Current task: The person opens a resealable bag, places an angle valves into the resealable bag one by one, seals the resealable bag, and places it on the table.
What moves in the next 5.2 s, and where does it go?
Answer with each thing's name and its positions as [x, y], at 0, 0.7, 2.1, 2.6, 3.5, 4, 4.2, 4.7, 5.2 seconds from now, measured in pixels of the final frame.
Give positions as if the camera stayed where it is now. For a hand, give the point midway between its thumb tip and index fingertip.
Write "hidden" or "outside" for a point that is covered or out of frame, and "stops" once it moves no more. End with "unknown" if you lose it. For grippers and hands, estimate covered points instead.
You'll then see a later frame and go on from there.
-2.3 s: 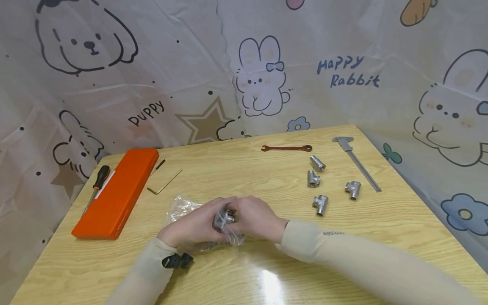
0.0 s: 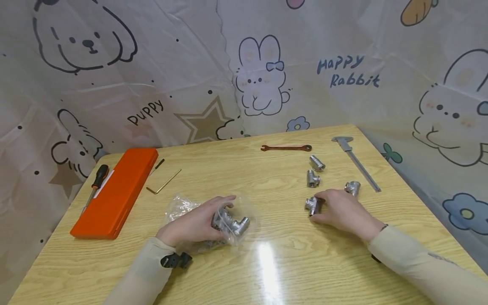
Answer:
silver angle valve: [313, 206] [249, 215] hidden hidden hidden hidden hidden hidden hidden
silver angle valve: [313, 179] [313, 179] [313, 179] [313, 179] [305, 179] [301, 178] [291, 180] [263, 205] [227, 219]
right hand: [310, 205] [250, 217] [306, 179] [316, 177] [306, 179] [299, 184] [289, 184] [262, 205] [224, 221]

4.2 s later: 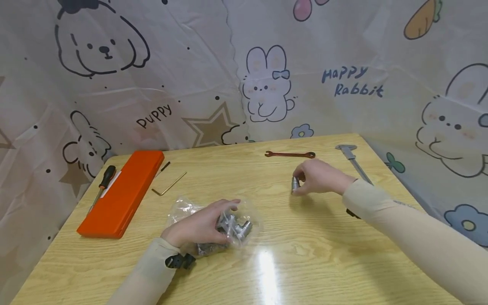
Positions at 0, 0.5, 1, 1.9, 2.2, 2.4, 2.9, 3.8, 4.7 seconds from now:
silver angle valve: [295, 185] [268, 208] [231, 221] hidden hidden hidden hidden hidden hidden
silver angle valve: [320, 169] [320, 169] [320, 169] [320, 169] [320, 169] [320, 169] [319, 169] [279, 199] [235, 220]
right hand: [293, 189] [266, 208] [228, 223] [272, 196] [307, 169] [315, 170] [316, 170] [280, 198] [237, 221]

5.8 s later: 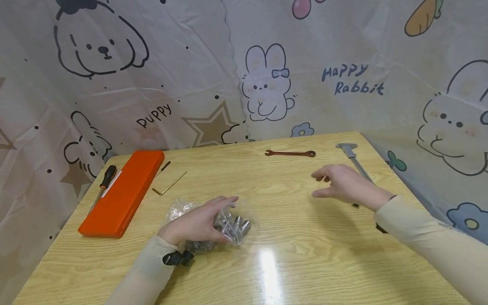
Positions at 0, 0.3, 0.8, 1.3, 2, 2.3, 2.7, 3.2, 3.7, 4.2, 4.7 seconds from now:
silver angle valve: [355, 204] [355, 204] [354, 195] [335, 198] [270, 215] [244, 220] [231, 221] hidden hidden hidden hidden
left hand: [234, 217] [234, 217] [234, 217] [234, 217] [235, 217] [235, 217] [235, 217] [234, 217] [235, 217] [235, 208] [249, 205]
right hand: [309, 186] [348, 187] [351, 198] [332, 200] [270, 216] [244, 221] [227, 223] [249, 221] [243, 241] stops

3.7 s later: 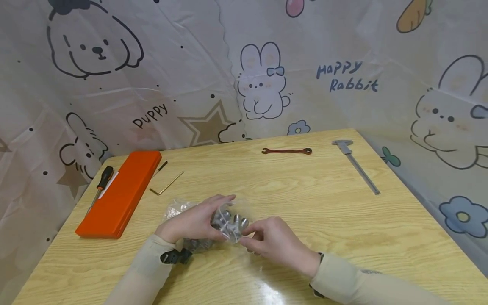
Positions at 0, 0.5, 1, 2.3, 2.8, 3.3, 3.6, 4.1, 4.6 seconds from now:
clear resealable bag: [215, 226] [213, 230] [216, 228] [240, 194] [267, 181] [261, 185] [255, 188] [261, 179] [259, 186]
left hand: [232, 215] [231, 206] [246, 203] [214, 154] [228, 155] [230, 154] [224, 152] stops
right hand: [240, 238] [239, 242] [241, 241] [281, 175] [298, 148] [291, 146] [284, 147] [289, 147] [292, 149]

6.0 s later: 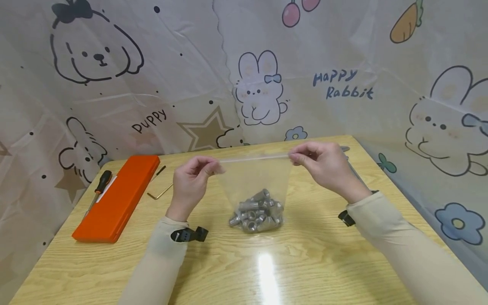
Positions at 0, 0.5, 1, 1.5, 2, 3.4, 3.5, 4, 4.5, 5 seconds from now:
clear resealable bag: [255, 192] [258, 192] [264, 187] [258, 193] [247, 198] [241, 191] [243, 192] [244, 195] [243, 197] [241, 198]
left hand: [218, 163] [221, 163] [224, 163] [228, 166] [222, 166] [214, 159] [216, 160] [215, 162] [215, 164] [217, 166]
right hand: [290, 157] [293, 157] [295, 152] [263, 149] [233, 168] [242, 162] [244, 162] [246, 164] [241, 170] [241, 169]

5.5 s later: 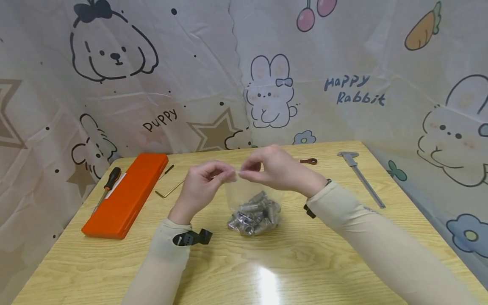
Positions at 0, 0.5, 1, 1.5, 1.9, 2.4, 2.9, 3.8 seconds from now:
right hand: [242, 176] [240, 175] [239, 180] [241, 183] [241, 182] [242, 179] [245, 180] [256, 175]

